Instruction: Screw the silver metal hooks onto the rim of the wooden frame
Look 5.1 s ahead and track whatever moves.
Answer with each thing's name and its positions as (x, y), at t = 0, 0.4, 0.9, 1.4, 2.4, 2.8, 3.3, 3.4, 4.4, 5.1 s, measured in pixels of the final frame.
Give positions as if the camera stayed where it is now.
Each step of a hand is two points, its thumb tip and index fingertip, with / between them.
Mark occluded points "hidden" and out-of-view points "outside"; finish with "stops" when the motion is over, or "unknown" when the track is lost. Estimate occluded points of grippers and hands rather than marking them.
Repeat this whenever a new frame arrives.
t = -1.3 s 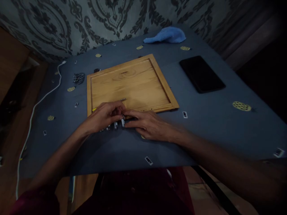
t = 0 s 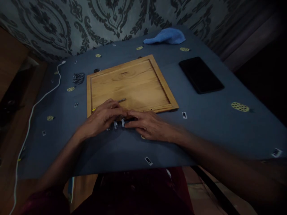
left hand: (120, 114)/(128, 116) (117, 115)/(126, 118) (116, 114)/(124, 118) (118, 115)/(124, 115) (122, 121)/(120, 120) (119, 117)/(126, 117) (118, 117)/(124, 119) (118, 117)/(124, 120) (118, 118)/(123, 120) (107, 108)/(107, 106)
right hand: (135, 125)/(123, 127) (135, 125)/(123, 128) (135, 124)/(122, 124) (133, 124)/(122, 125) (133, 124)/(123, 125) (133, 124)/(123, 125) (134, 123)/(122, 122) stops

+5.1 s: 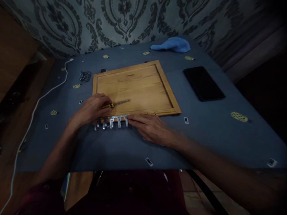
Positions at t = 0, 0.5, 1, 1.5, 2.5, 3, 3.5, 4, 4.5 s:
yellow and black screwdriver: (113, 105) (110, 102) (105, 98) (109, 101) (111, 103) (111, 103) (114, 104) (118, 102) (119, 103)
left hand: (112, 107)/(112, 105) (109, 104)/(107, 103) (107, 94)/(102, 86) (112, 99)/(108, 88) (112, 100)/(110, 89) (113, 100)/(112, 90) (121, 107)/(120, 90) (123, 104)/(124, 86) (126, 105)/(129, 87)

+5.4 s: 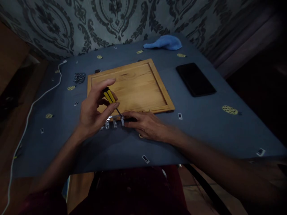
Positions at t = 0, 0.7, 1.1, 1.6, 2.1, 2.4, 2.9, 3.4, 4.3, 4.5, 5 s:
left hand: (119, 105)/(116, 82) (120, 104)/(121, 86) (120, 106)/(122, 87) (117, 106)/(117, 87) (117, 108)/(117, 88) (112, 104)/(109, 84) (114, 107)/(109, 87) (113, 107)/(112, 87) (115, 107)/(119, 87) (119, 106)/(124, 87) (120, 104)/(124, 82)

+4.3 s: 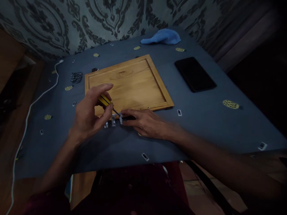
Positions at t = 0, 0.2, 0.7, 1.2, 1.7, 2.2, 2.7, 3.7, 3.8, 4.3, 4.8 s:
left hand: (111, 106)/(113, 86) (116, 104)/(119, 85) (116, 103)/(118, 80) (115, 104)/(110, 80) (114, 104)/(113, 82) (114, 105)/(111, 81) (115, 106)/(113, 81) (115, 106)/(115, 86) stops

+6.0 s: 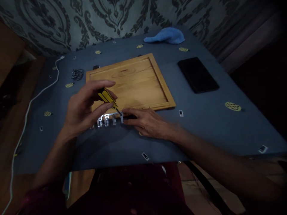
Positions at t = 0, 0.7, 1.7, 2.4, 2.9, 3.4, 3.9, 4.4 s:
yellow and black screwdriver: (110, 100) (111, 101) (112, 102) (113, 102) (112, 102) (112, 101) (83, 95) (104, 120)
left hand: (113, 104)/(116, 83) (114, 104)/(117, 85) (117, 105)/(119, 87) (117, 106)/(120, 86) (116, 103)/(117, 86) (117, 104)/(118, 87) (100, 92)/(95, 71) (112, 124)/(112, 112)

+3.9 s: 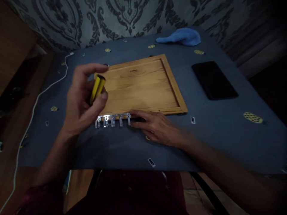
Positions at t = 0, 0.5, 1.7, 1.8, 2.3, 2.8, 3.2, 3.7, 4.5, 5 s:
yellow and black screwdriver: (95, 94) (110, 120) (95, 102) (96, 101) (107, 105) (109, 106) (112, 107) (117, 107) (98, 95) (113, 113)
left hand: (113, 92)/(110, 69) (118, 125)/(119, 112) (109, 91)/(103, 101) (109, 91)/(106, 101) (117, 100)/(112, 105) (122, 104)/(116, 106) (121, 114)/(123, 112) (129, 112)/(120, 109) (114, 97)/(109, 100) (120, 126)/(119, 112)

